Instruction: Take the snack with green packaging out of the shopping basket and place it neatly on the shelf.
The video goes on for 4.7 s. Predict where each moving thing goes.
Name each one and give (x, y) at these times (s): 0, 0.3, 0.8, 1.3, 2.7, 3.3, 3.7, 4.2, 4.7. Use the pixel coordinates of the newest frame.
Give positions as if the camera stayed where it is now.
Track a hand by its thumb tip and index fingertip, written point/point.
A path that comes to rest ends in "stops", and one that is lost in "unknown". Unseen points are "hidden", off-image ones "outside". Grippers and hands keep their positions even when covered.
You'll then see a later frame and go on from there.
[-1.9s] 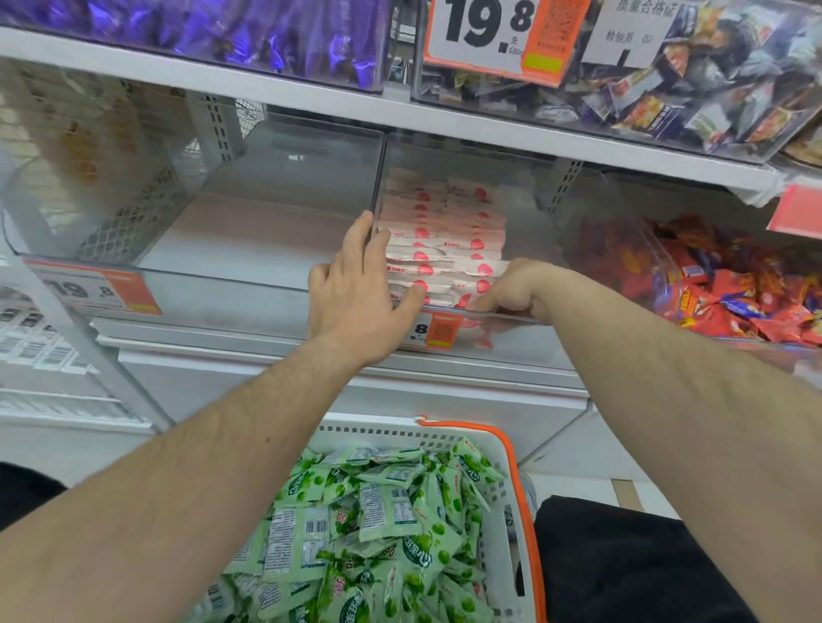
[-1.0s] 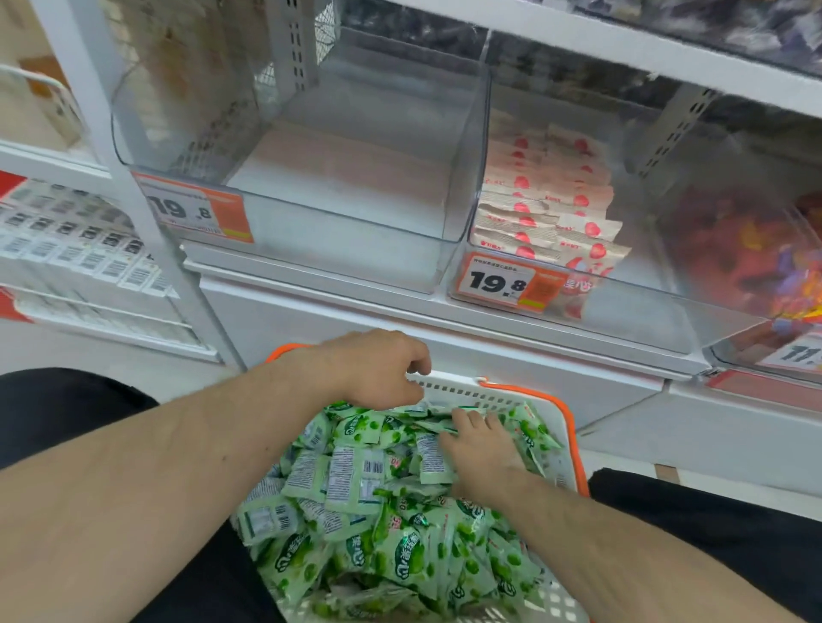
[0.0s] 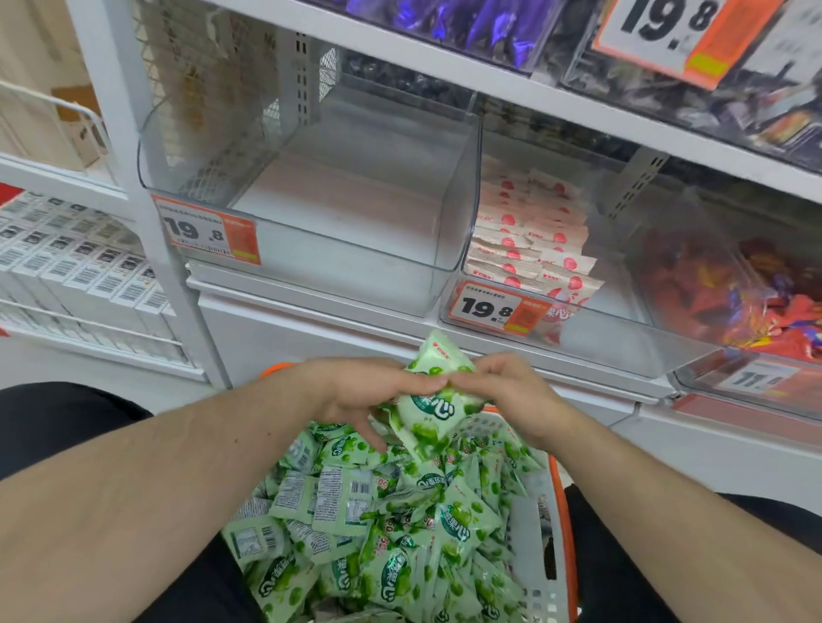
bunch of green snack packets: (433, 396) (413, 391) (376, 386) (405, 387) (331, 163) (299, 138) (283, 141) (274, 133) (274, 127)
left hand: (454, 389)/(447, 402) (412, 407)/(424, 385) (390, 380)/(382, 375) (398, 361)/(391, 352) (335, 162)/(331, 142) (287, 176)/(287, 176) (287, 179)/(288, 180) (284, 173)/(289, 173) (280, 169)/(284, 169)
right hand: (438, 380)/(450, 399) (499, 333)/(467, 376) (460, 438)/(450, 434) (428, 386)/(424, 395) (320, 162)/(309, 161) (279, 156)/(326, 150) (285, 144)/(303, 148) (287, 160)/(302, 170) (285, 151)/(291, 174)

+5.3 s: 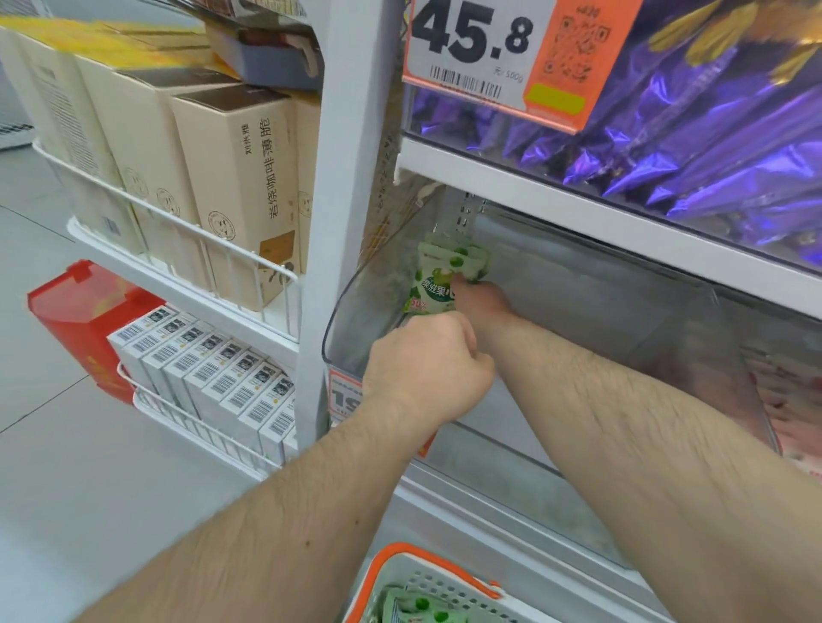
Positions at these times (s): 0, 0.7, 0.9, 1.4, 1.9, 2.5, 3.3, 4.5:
left hand: (476, 349)/(474, 344) (545, 442)/(537, 445) outside outside outside outside outside/(483, 584) outside
right hand: (457, 272)/(453, 295) (562, 347)/(553, 361) (605, 589)/(593, 608) outside outside outside outside outside

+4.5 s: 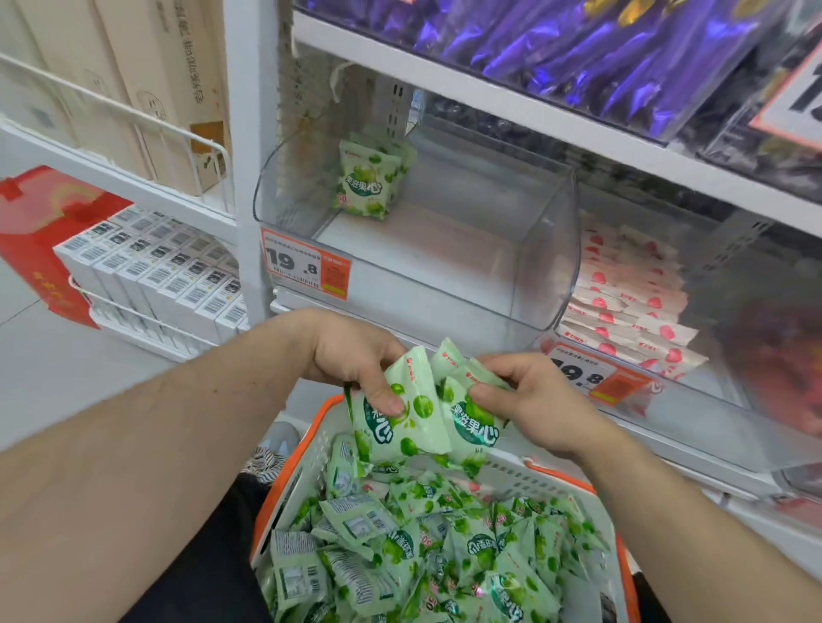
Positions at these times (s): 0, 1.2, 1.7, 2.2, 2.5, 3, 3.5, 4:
bunch of green snack packets: (424, 409) (425, 238) (382, 200) (357, 180) (358, 176) (356, 179) (351, 200) (351, 200)
left hand: (404, 437)/(421, 420) (425, 206)/(421, 194) (337, 157)/(343, 174) (337, 172)/(344, 192) (341, 177)/(348, 192) (344, 186)/(349, 196) (410, 260)/(397, 265) (414, 410)/(409, 401)
right hand: (464, 391)/(453, 392) (385, 279)/(409, 223) (361, 227)/(372, 206) (348, 209)/(352, 201) (344, 202)/(343, 203) (340, 191)/(350, 212) (424, 236)/(418, 246) (421, 486)/(450, 483)

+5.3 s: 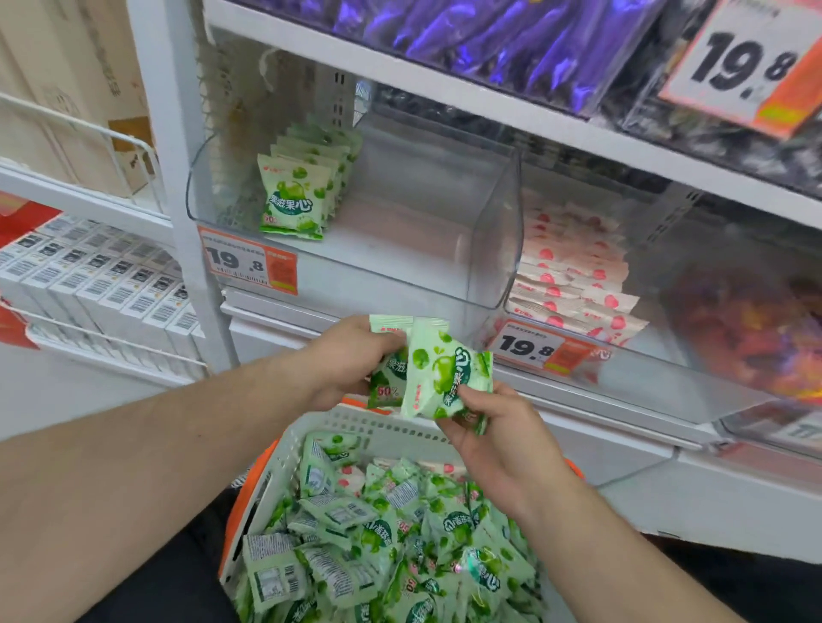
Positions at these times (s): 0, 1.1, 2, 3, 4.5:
bunch of green snack packets: (430, 370) (421, 411) (449, 458) (439, 407) (300, 218)
left hand: (409, 338)/(420, 341) (442, 441)/(422, 400) (443, 403)/(453, 382) (460, 430)/(478, 339) (220, 134)/(227, 144)
right hand: (449, 393)/(455, 376) (408, 461)/(421, 474) (438, 431)/(450, 407) (452, 327)/(460, 349) (282, 248)/(282, 210)

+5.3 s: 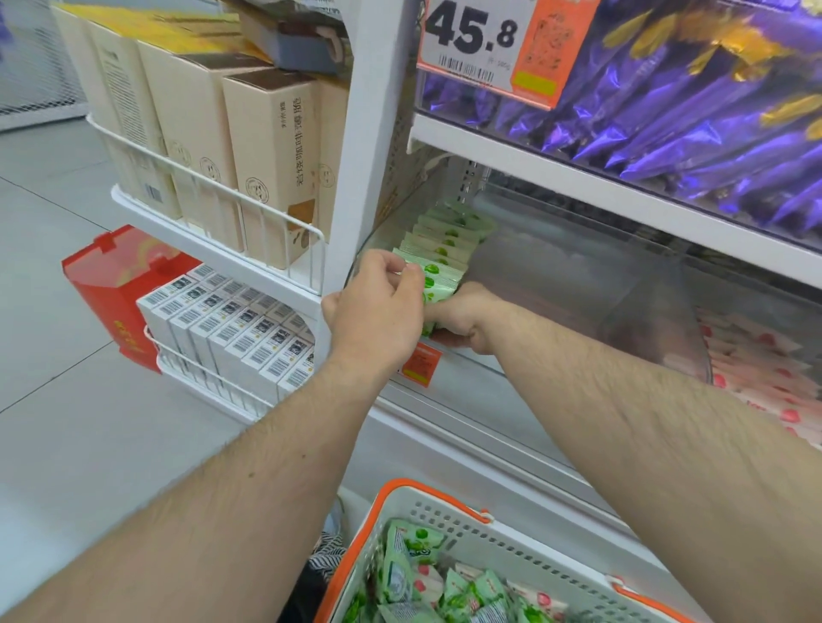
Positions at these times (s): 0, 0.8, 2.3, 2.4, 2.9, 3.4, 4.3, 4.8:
bunch of green snack packets: (428, 289) (421, 276) (411, 297) stops
bunch of green snack packets: hidden hidden outside outside (526, 574) (560, 511) (592, 460) (600, 415)
left hand: (408, 260)/(408, 262) (431, 291)/(425, 281) (494, 578)/(484, 559) (491, 577)/(482, 558) (548, 551)/(492, 501) (519, 545)/(556, 495) (565, 393)/(582, 416) (627, 499)/(588, 404)
right hand: (407, 318)/(418, 307) (422, 291)/(422, 305) outside/(399, 611) outside/(408, 606) (538, 583)/(512, 558) (601, 536)/(576, 501) (618, 430)/(605, 426) (590, 414)/(591, 391)

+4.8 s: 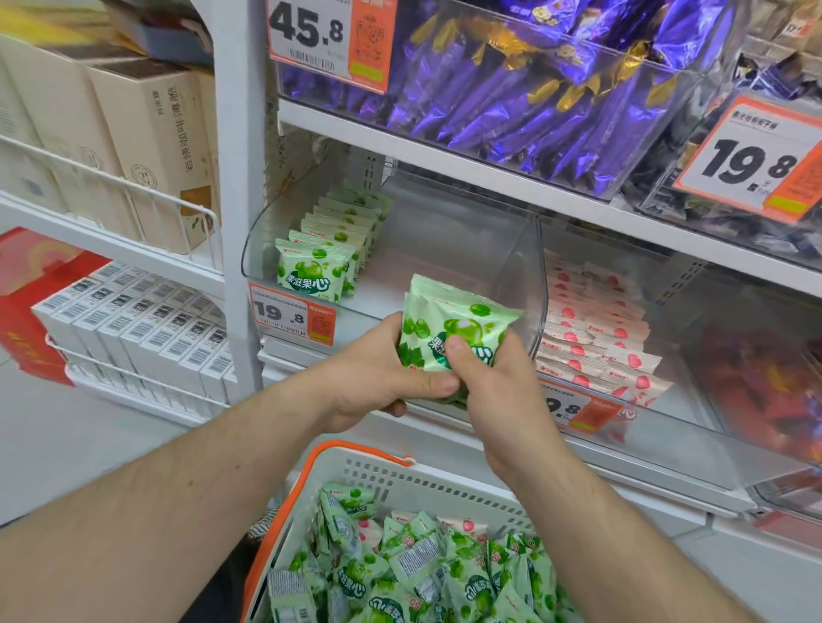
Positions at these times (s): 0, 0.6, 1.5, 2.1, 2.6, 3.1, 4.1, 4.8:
bunch of green snack packets: (452, 337) (428, 321) (378, 259) (345, 273) (317, 270) (323, 273) (333, 251) (334, 256)
left hand: (467, 392)/(450, 333) (426, 364)/(422, 304) (359, 216)/(356, 241) (314, 178)/(312, 206) (303, 231)/(297, 234) (285, 262)/(309, 245) (316, 250)/(324, 243) (314, 256)/(322, 250)
right hand: (441, 335)/(448, 321) (401, 331)/(431, 302) (378, 255)/(367, 254) (335, 277)/(331, 268) (303, 296)/(311, 277) (328, 291)/(326, 298) (396, 194)/(371, 217) (356, 224)/(315, 237)

